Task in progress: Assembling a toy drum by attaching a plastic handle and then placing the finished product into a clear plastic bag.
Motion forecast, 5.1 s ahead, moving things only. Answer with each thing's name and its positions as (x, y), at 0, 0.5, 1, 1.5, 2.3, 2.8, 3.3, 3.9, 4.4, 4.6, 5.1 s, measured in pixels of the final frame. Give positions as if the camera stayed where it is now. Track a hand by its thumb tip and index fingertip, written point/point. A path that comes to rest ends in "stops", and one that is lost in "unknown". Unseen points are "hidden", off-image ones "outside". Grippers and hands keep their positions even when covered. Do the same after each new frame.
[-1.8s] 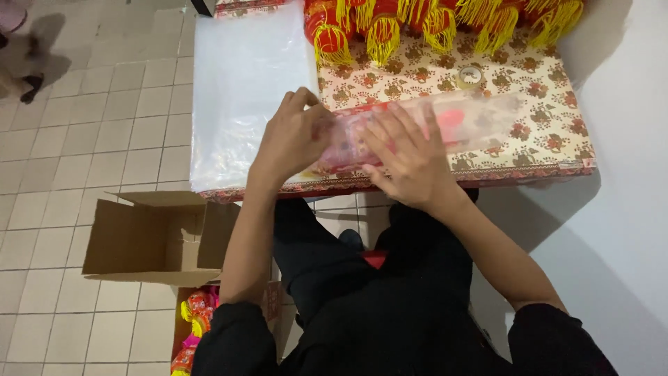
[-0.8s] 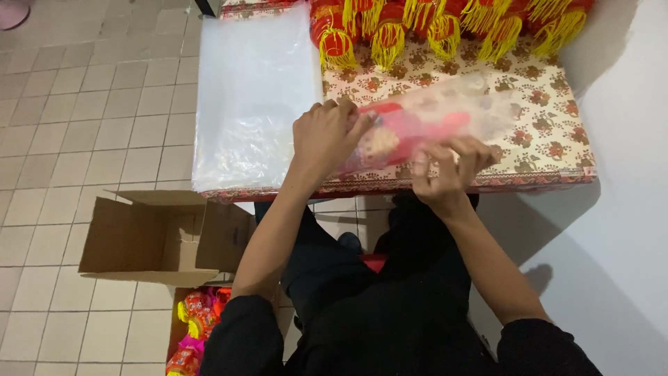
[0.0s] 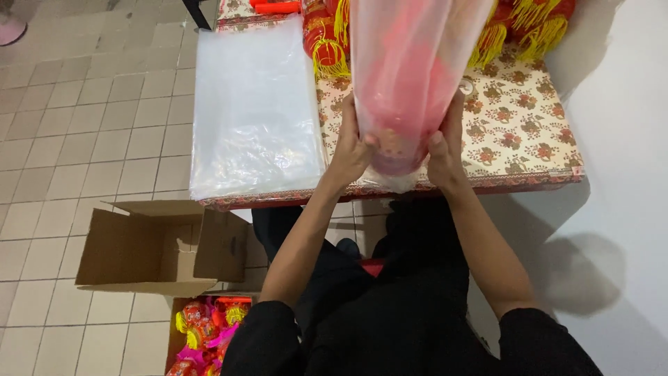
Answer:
red toy drum lantern with plastic handle: (402, 110) (379, 121) (390, 133) (455, 133) (427, 153) (420, 149) (389, 161) (362, 148) (358, 151) (355, 150) (350, 146)
clear plastic bag: (409, 73) (365, 89) (448, 82) (521, 92) (478, 105) (479, 95) (485, 125) (433, 150) (413, 151) stops
left hand: (370, 144)/(371, 83) (328, 123)/(344, 93) (379, 187)/(353, 80) (452, 196)/(425, 97) (430, 205)/(414, 104) (425, 203)/(395, 101) (393, 209)/(379, 119) (391, 197)/(384, 110) (378, 198)/(380, 116) (376, 197)/(377, 115) (382, 190)/(387, 120)
right hand: (433, 137)/(438, 71) (433, 124)/(452, 45) (450, 131)/(450, 62) (477, 123)/(530, 42) (475, 107)/(537, 43) (513, 81)/(541, 38) (608, 48)/(573, 55) (501, 136)/(465, 119) (445, 149)/(447, 146) (439, 148)/(439, 131) (442, 154)/(446, 141)

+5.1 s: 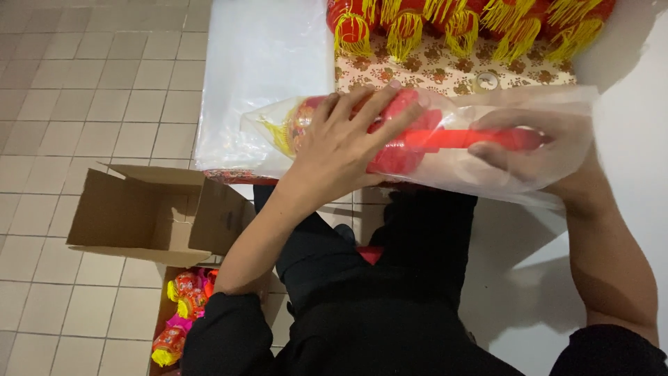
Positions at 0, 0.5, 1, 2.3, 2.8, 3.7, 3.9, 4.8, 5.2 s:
red toy drum lantern with plastic handle: (371, 131) (372, 126) (358, 125) (354, 119) (348, 121) (356, 120) (355, 119) (360, 119) (364, 115)
clear plastic bag: (433, 140) (440, 142) (425, 144) (394, 133) (387, 135) (390, 131) (387, 130) (391, 130) (404, 117)
left hand: (396, 179)/(415, 106) (391, 174)/(433, 111) (378, 139)/(438, 111) (405, 117)/(407, 110) (411, 113)/(408, 108) (402, 122)/(388, 81) (383, 126)/(370, 87) (378, 142)/(381, 91) (366, 160)/(377, 94)
right hand: (468, 148)/(474, 135) (462, 154)/(470, 137) (450, 160)/(444, 130) (435, 128)/(443, 114) (429, 127)/(440, 114) (469, 114)/(449, 105) (574, 114)/(563, 110) (361, 167)/(361, 166) (374, 143)/(374, 140)

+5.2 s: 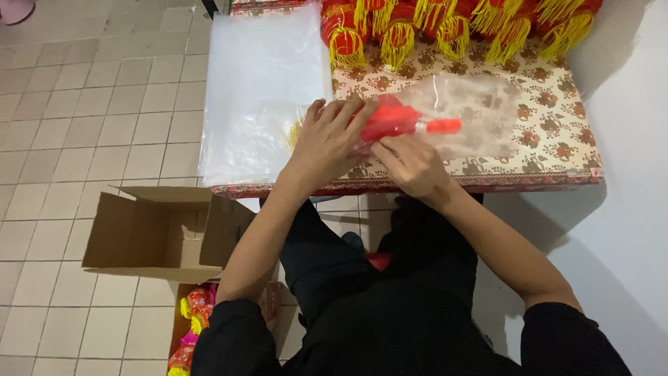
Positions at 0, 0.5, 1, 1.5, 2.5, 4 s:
red toy drum lantern with plastic handle: (363, 123) (400, 71) (411, 78) (419, 91) (425, 111) (338, 88)
clear plastic bag: (402, 123) (411, 56) (407, 56) (423, 64) (421, 115) (334, 101)
left hand: (368, 168)/(374, 102) (399, 123)/(350, 62) (389, 97)/(389, 84) (401, 97)/(398, 79) (407, 149)/(372, 70) (289, 85)/(315, 79)
right hand: (374, 150)/(374, 147) (411, 133)/(451, 85) (439, 112)/(478, 42) (448, 119)/(470, 68) (470, 34)/(404, 66) (480, 79)/(477, 76)

